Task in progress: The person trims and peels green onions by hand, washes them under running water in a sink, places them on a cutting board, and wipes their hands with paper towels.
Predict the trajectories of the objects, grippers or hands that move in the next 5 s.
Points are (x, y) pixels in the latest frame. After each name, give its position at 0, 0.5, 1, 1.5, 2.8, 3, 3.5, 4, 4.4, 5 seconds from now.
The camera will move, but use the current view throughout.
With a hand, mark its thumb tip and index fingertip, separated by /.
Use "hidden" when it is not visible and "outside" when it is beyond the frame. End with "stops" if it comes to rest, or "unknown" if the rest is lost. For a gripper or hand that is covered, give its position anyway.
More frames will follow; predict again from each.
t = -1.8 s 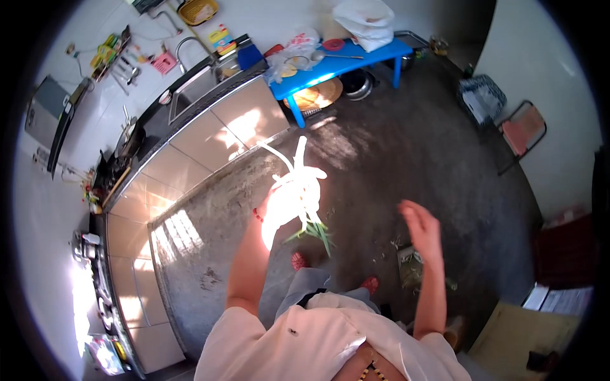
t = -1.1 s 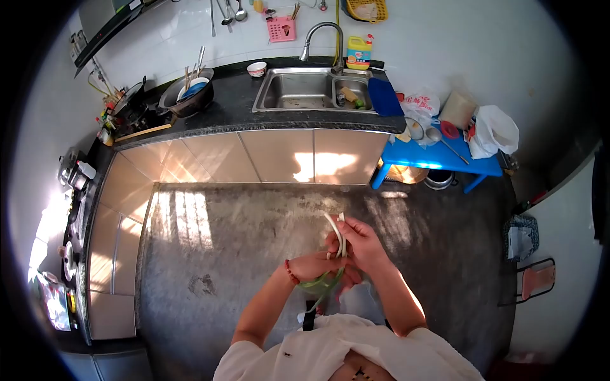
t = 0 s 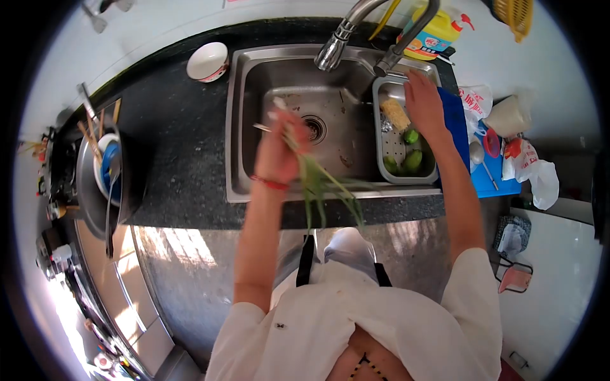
bunch of green onions: (307, 164) (308, 106) (328, 118) (327, 122) (346, 134) (338, 122) (325, 124) (318, 112) (335, 126) (316, 114)
metal faucet lever: (400, 75) (379, 62) hidden hidden hidden hidden hidden hidden hidden hidden
left hand: (279, 110)/(292, 116) (303, 57)/(313, 60) (335, 77)/(327, 91) (326, 89)/(331, 86) (288, 82)/(301, 87) (286, 76)/(297, 78) (306, 69)/(318, 78) (308, 66)/(323, 74) (318, 72)/(326, 79) (305, 61)/(317, 76)
right hand: (407, 83)/(409, 74) (379, 78)/(381, 66) (319, 71)/(315, 78) (309, 84)/(304, 74) (318, 97)/(321, 100) (317, 89)/(314, 97) (313, 88)/(313, 97) (309, 70)/(305, 77) (319, 87)/(316, 90) (310, 79)/(308, 75)

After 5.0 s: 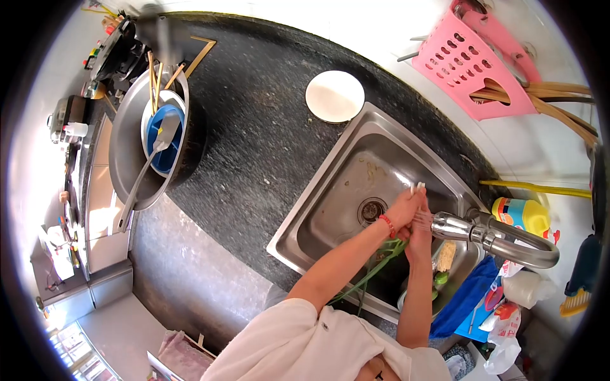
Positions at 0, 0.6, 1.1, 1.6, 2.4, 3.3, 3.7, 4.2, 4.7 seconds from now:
bunch of green onions: (396, 245) (395, 258) (397, 242) (398, 191) (367, 207) (422, 206) (421, 212) (402, 183) (427, 211)
left hand: (426, 190)/(423, 208) (426, 188)/(421, 201) (421, 188)/(425, 205) (383, 118)/(394, 141) (344, 129)/(351, 158) (428, 169)/(422, 192) (437, 162)/(431, 190) (405, 78)/(386, 132) (440, 205)/(436, 211)
right hand: (416, 209)/(416, 197) (410, 224)/(403, 230) (417, 203)/(410, 206) (394, 210)/(390, 205) (418, 225)/(424, 214) (429, 215)/(437, 197) (415, 218)/(417, 204) (421, 226)/(417, 230) (440, 223)/(430, 214)

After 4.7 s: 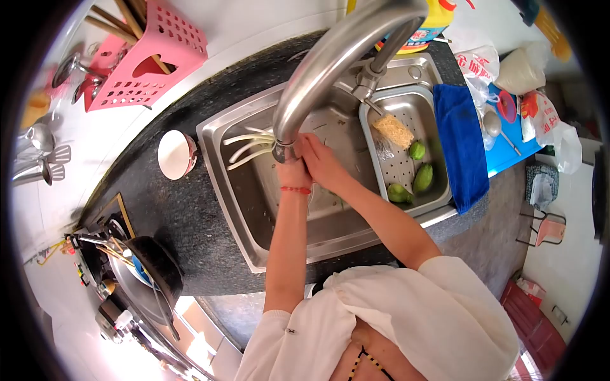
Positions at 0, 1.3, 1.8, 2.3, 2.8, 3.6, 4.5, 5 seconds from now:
bunch of green onions: (284, 145) (306, 159) (328, 165) (303, 153) (324, 171) (237, 189) (193, 327) outside
metal faucet lever: (374, 107) hidden hidden hidden hidden hidden (346, 99) hidden
left hand: (284, 129)/(294, 133) (282, 138)/(292, 140) (262, 147)/(271, 150) (271, 142)/(285, 139) (288, 134)/(299, 134) (143, 224)/(169, 227) (152, 376)/(167, 377) outside
right hand: (303, 139)/(299, 138) (301, 169)/(311, 166) (318, 180)/(329, 180) (290, 166)/(287, 153) (299, 163)/(294, 145) (288, 171)/(285, 158) (350, 104)/(350, 111) (335, 147)/(325, 143)

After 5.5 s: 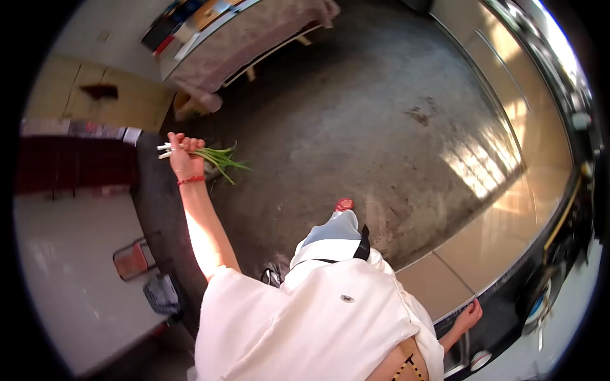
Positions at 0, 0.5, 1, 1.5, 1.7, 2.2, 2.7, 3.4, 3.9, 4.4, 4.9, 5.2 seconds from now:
bunch of green onions: (205, 153) (199, 211) (187, 130) outside outside outside outside stops
cleaver with black handle: hidden (228, 11) (228, 11) (228, 11) (228, 11) (228, 11) (228, 11) (225, 2) outside stops
white paper towel: hidden (188, 48) (188, 48) (188, 48) (188, 48) (188, 48) (188, 48) (188, 48) (188, 48) (191, 48) (188, 33) outside
left hand: (168, 134)/(180, 137) (173, 192)/(186, 195) (162, 115)/(173, 119) outside outside (218, 58)/(222, 56) (276, 49)/(277, 51) (219, 86)/(218, 91) (225, 79)/(223, 88) (221, 62)/(219, 71) (193, 63)/(192, 67) (179, 56)/(179, 60)
right hand: (472, 306)/(476, 300) (472, 161)/(471, 157) (421, 49)/(421, 49) outside outside outside outside outside (205, 21)/(202, 22) (189, 52)/(188, 54) (187, 30)/(188, 32) outside

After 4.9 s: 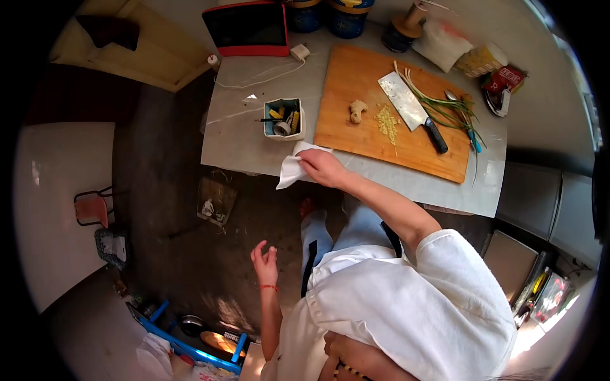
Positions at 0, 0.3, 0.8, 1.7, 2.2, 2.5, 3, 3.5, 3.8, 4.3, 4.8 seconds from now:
white paper towel: (297, 165) (395, 76) (384, 248) (451, 239) (465, 238) (473, 204) (378, 193) (412, 290) (436, 343) (437, 368) (420, 369)
white paper towel: hidden hidden hidden hidden hidden hidden hidden (412, 299) (437, 349) (472, 340) (489, 333)
left hand: (272, 250)/(265, 244) (256, 214)/(251, 205) (274, 131)/(275, 137) unknown
right hand: (302, 163)/(300, 159) (421, 81)/(418, 77) (404, 247)/(405, 239) (465, 247)/(461, 247) (477, 247)/(474, 246) (490, 210)/(485, 210) (422, 188)/(409, 174) (441, 311)/(449, 298) (444, 362)/(447, 359) outside/(436, 380) (416, 376)/(417, 370)

